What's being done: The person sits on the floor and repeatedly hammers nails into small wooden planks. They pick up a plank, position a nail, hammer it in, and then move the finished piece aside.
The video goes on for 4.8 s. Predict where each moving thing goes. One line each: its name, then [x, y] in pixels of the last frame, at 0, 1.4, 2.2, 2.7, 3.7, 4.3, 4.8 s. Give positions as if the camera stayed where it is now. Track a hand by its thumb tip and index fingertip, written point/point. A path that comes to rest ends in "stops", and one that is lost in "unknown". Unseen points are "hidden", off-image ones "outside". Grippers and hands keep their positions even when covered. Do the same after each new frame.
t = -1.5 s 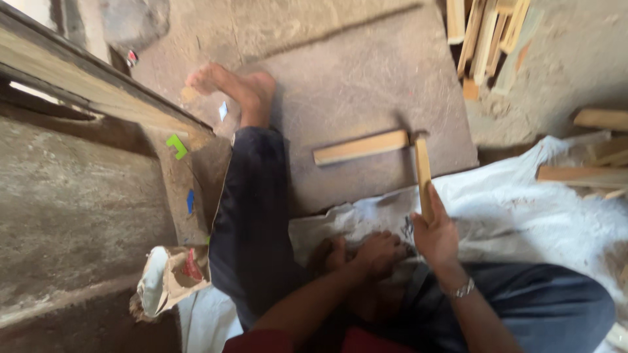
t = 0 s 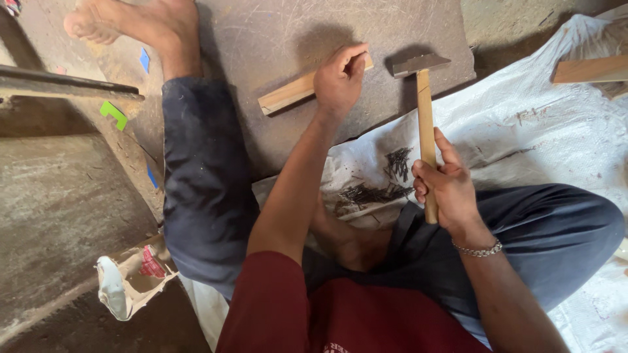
wooden-handled hammer: [426, 123] [436, 37] [426, 128] [416, 112] [412, 125] [417, 128] [409, 127]
short pale wooden plank: [309, 86] [313, 81] [318, 66] outside outside stops
left hand: [365, 57]/[364, 45] [353, 61]/[330, 16] [314, 86]/[312, 56] outside [222, 2]/outside [390, 294]/[384, 266] [152, 173]/[127, 122]
right hand: [418, 166]/[434, 130] [414, 130]/[445, 88] [425, 172]/[442, 133] [416, 168]/[417, 145] [411, 170]/[410, 148] [412, 175]/[430, 147] [411, 179]/[430, 152]

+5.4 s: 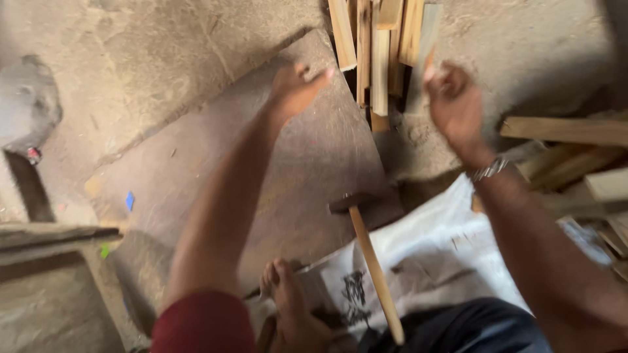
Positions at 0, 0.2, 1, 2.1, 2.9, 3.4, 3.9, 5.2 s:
bundle of wooden strips: [381, 47] [381, 47] [387, 27] [424, 118] stops
short yellowish wooden plank: hidden hidden hidden hidden hidden [446, 15] [471, 163] [286, 187]
narrow light wooden plank: hidden hidden hidden hidden hidden [412, 2] [417, 157] [417, 157]
left hand: [334, 72]/[309, 69] [352, 3]/[322, 18] [382, 24]/[356, 16] [385, 93]/[370, 98] [377, 78]/[364, 95] [379, 89]/[368, 100] [409, 238]/[406, 229] [298, 192]/[288, 171]
right hand: [431, 74]/[442, 66] outside/[462, 3] [390, 7]/[405, 19] outside outside [474, 64]/[460, 66] [501, 197]/[485, 182] [365, 276]/[395, 243]

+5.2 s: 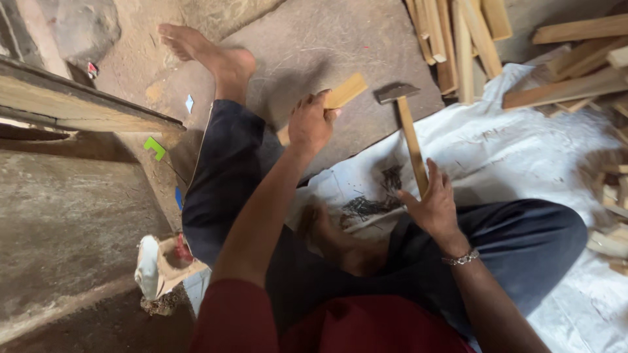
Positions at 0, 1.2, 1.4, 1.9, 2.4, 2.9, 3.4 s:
wooden-handled hammer: [411, 140] [391, 144] [400, 142] [398, 141] stops
short yellowish wooden plank: [326, 106] [308, 114] [308, 114] [308, 114] [306, 117] stops
left hand: [337, 110]/[328, 89] [371, 209]/[376, 200] [377, 202]/[379, 199] [344, 129]/[346, 120] [343, 93]/[347, 87] stops
right hand: [400, 191]/[431, 156] [384, 182]/[392, 178] [391, 178]/[395, 173] [392, 173]/[391, 164] [392, 169]/[388, 162] [393, 165]/[389, 157] [394, 166]/[402, 142]

